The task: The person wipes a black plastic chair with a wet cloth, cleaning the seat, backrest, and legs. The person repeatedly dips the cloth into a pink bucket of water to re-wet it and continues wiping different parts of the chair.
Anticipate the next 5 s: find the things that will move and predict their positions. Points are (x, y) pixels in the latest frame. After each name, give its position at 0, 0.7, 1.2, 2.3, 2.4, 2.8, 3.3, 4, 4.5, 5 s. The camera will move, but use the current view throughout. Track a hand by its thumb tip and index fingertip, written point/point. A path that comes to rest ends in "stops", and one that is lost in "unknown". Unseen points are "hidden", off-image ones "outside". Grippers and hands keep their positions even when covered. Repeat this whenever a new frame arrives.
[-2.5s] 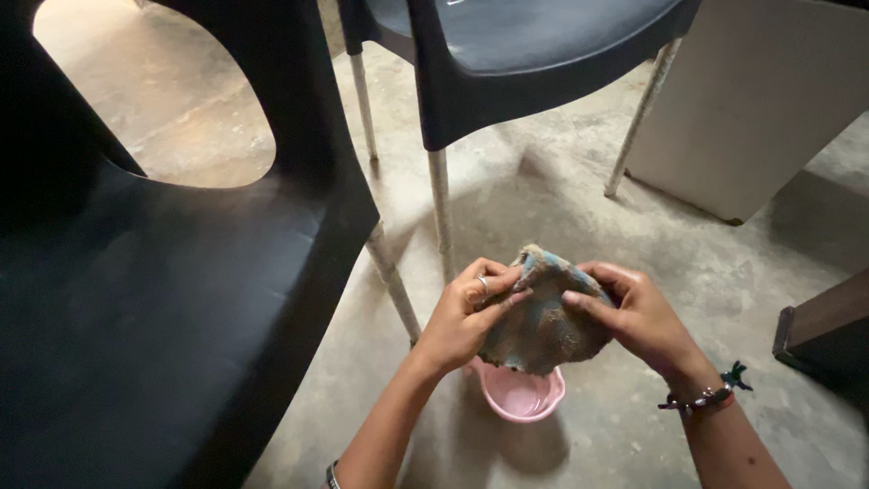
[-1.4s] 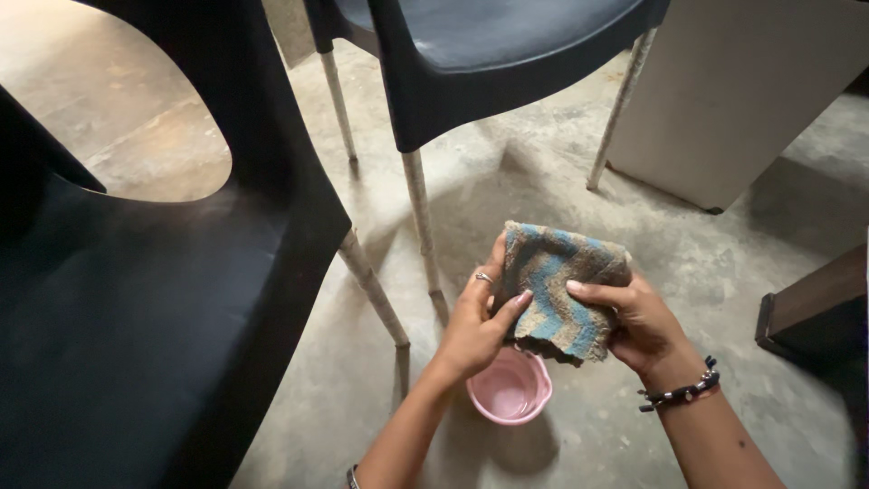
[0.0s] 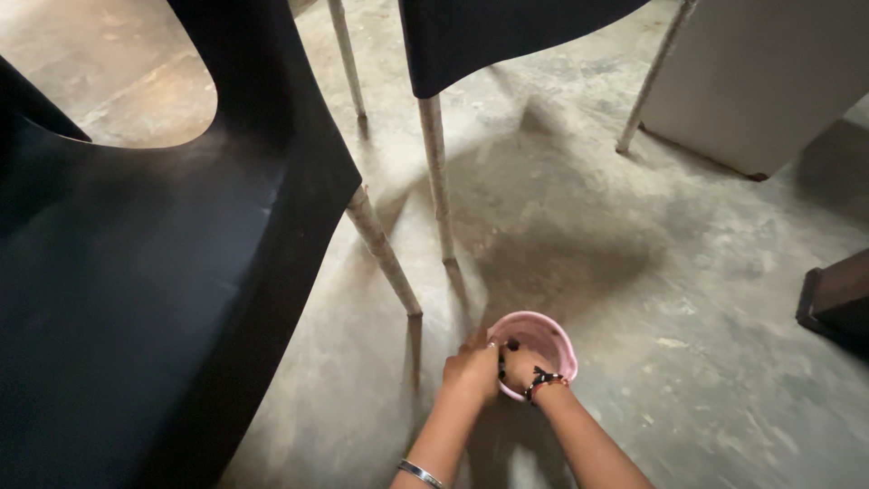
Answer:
blue and beige striped cloth: (508, 356) (530, 367) (517, 362) (516, 366) (523, 374) (532, 356) (529, 345) (517, 346) (516, 352) (543, 345)
left hand: (489, 369)/(494, 339) (491, 347)/(480, 331) (484, 357)/(487, 335) (497, 354)/(492, 331) (487, 363)/(497, 328) (506, 359)/(519, 335) (508, 348)/(516, 331) (523, 360)/(520, 351) (524, 367)/(519, 358) (508, 362)/(503, 354)
right hand: (507, 371)/(503, 357) (521, 351)/(524, 333) (510, 396)/(507, 381) (513, 372)/(509, 365) (530, 363)/(516, 357) (546, 349)/(532, 349) (537, 340)/(533, 322) (524, 334)/(517, 333) (524, 338)/(514, 341) (536, 338)/(533, 321)

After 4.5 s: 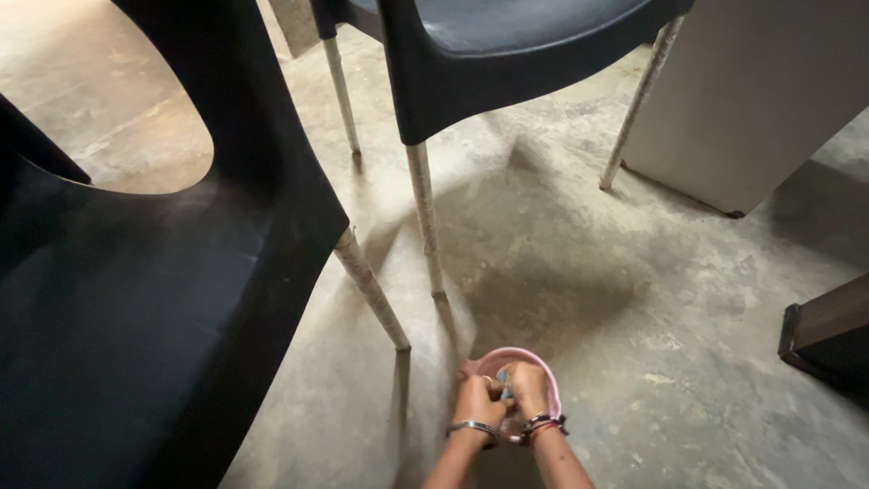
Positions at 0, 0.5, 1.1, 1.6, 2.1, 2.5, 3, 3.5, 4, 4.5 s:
blue and beige striped cloth: (504, 386) (530, 380) (634, 362) (611, 314) (477, 244) (341, 198) (275, 197) (309, 174) (187, 325) (131, 480)
small pink bucket: (516, 393) (526, 391) (633, 370) (637, 363) (637, 363) (637, 363) hidden hidden hidden hidden
left hand: (512, 403)/(507, 393) (497, 396)/(492, 387) (605, 371)/(591, 347) (591, 324)/(580, 315) (423, 242)/(422, 237) (247, 325)/(187, 264) (245, 364)/(181, 311) (201, 349)/(180, 304) (30, 357)/(55, 300) outside
right hand: (512, 371)/(502, 374) (523, 373)/(520, 355) (640, 357)/(626, 342) (624, 289)/(616, 299) (518, 216)/(494, 207) (340, 221)/(350, 187) (263, 261)/(294, 190) (295, 203)/(334, 160) (187, 454)/(156, 367) outside/(97, 477)

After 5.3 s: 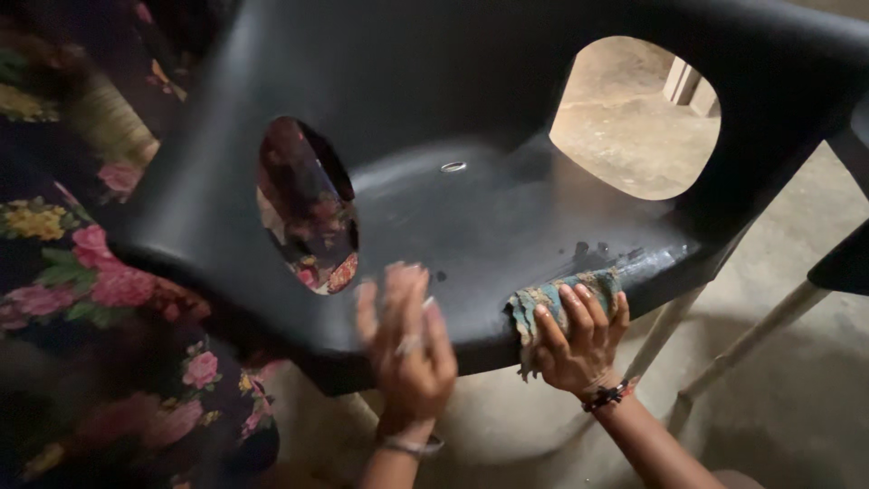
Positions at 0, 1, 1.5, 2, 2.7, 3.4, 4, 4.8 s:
blue and beige striped cloth: (559, 312) (393, 325) (442, 344) (533, 299) (538, 299) (560, 321) (645, 270) (476, 316)
black plastic chair with metal legs: (849, 244) (849, 244) (849, 244) (849, 244) outside outside hidden hidden
left hand: (428, 307)/(421, 276) (314, 307)/(312, 293) (295, 324)/(286, 308) (603, 350)/(573, 283) (597, 321)/(570, 275) (528, 306)/(510, 275) (504, 332)/(474, 286) (229, 320)/(220, 322)
right hand: (541, 341)/(538, 306) (369, 366)/(347, 337) (451, 372)/(412, 367) (645, 322)/(643, 272) outside (525, 296)/(523, 253) (658, 270)/(666, 225) (443, 330)/(449, 282)

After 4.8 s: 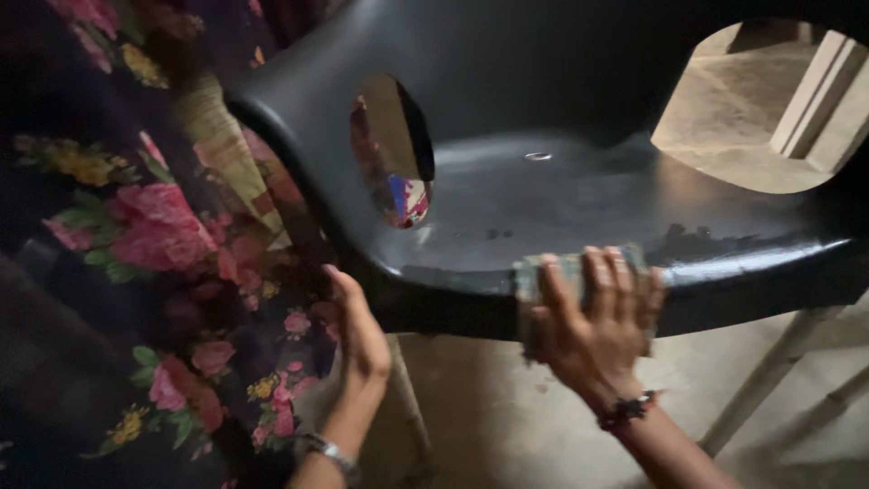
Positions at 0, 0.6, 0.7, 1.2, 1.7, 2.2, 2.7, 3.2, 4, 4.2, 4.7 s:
blue and beige striped cloth: (577, 296) (491, 303) (527, 303) (495, 301) (469, 285) (643, 298) (462, 270) (462, 272) (442, 254) (428, 197) (477, 294)
left hand: (333, 269)/(317, 278) (322, 271)/(314, 251) (346, 274)/(341, 247) (379, 255)/(381, 237) (372, 246)/(403, 235) (394, 247)/(402, 221) (364, 234)/(419, 232) (338, 225)/(414, 207) (339, 221)/(416, 213) (351, 226)/(390, 205) (378, 220)/(423, 220)
right hand: (538, 307)/(551, 259) (465, 337)/(431, 315) (486, 339)/(466, 306) (463, 331)/(421, 313) (412, 318)/(410, 279) (602, 315)/(643, 276) (402, 286)/(414, 248) (404, 297)/(396, 255) (393, 268)/(390, 225) (391, 221)/(399, 162) (440, 328)/(432, 294)

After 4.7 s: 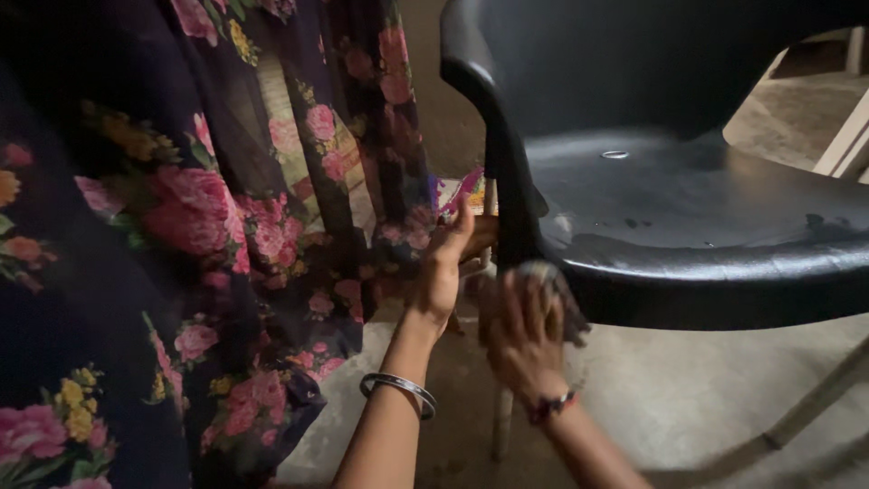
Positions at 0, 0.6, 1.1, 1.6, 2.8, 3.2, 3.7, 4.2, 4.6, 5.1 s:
blue and beige striped cloth: (532, 296) (491, 352) (487, 402) (493, 358) (487, 393) (479, 418) (473, 378) (468, 385) (644, 364) outside
left hand: (460, 210)/(495, 216) (530, 272)/(494, 279) (525, 274)/(511, 252) (519, 291)/(478, 245) (483, 345)/(482, 341) (476, 357)/(472, 349) (463, 355)/(456, 352) (448, 358)/(450, 352) (553, 375)/(517, 391) (765, 341)/(708, 340)
right hand: (490, 329)/(488, 294) (486, 342)/(501, 341) (459, 395)/(466, 398) (467, 365)/(479, 364) (471, 407)/(477, 398) (468, 408)/(471, 400) (458, 395)/(462, 384) (466, 397)/(470, 387) (671, 372)/(676, 362) outside

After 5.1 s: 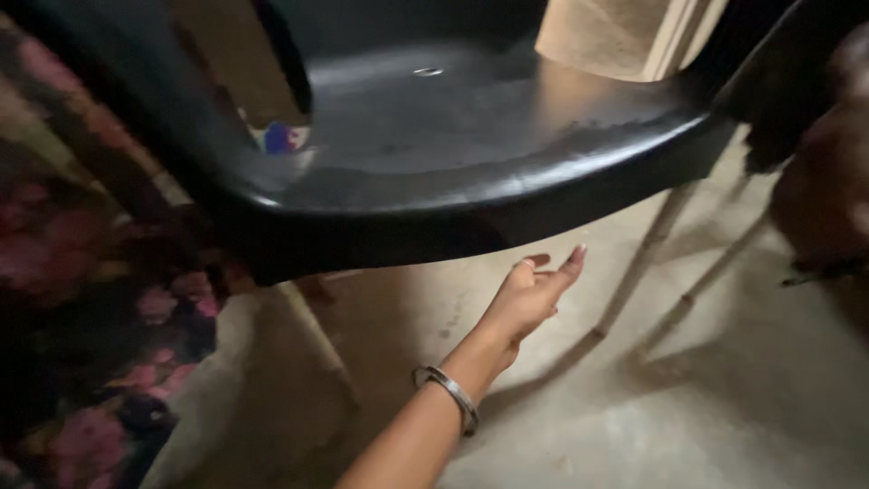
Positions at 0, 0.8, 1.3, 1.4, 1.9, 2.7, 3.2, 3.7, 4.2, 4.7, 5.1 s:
blue and beige striped cloth: (787, 102) (763, 108) (635, 246) (632, 244) (636, 226) (638, 231) (601, 282) (569, 343) (635, 240) (609, 261) (580, 334)
left hand: (579, 251)/(546, 258) (534, 232)/(546, 226) (491, 235)/(502, 220) (491, 242)/(509, 222) (585, 209)/(617, 217) (586, 212)/(611, 213) (582, 212)/(617, 215) (579, 210)/(607, 205) (584, 209)/(616, 213) (577, 209)/(601, 206) (580, 213)/(607, 211)
right hand: (808, 110)/(815, 81) (744, 116)/(757, 83) (634, 258)/(651, 218) (638, 258)/(654, 221) (620, 229)/(648, 210) (633, 237)/(654, 212) (591, 294)/(623, 267) (572, 359)/(586, 322) (627, 250)/(645, 218) (592, 270)/(630, 253) (579, 350)/(589, 315)

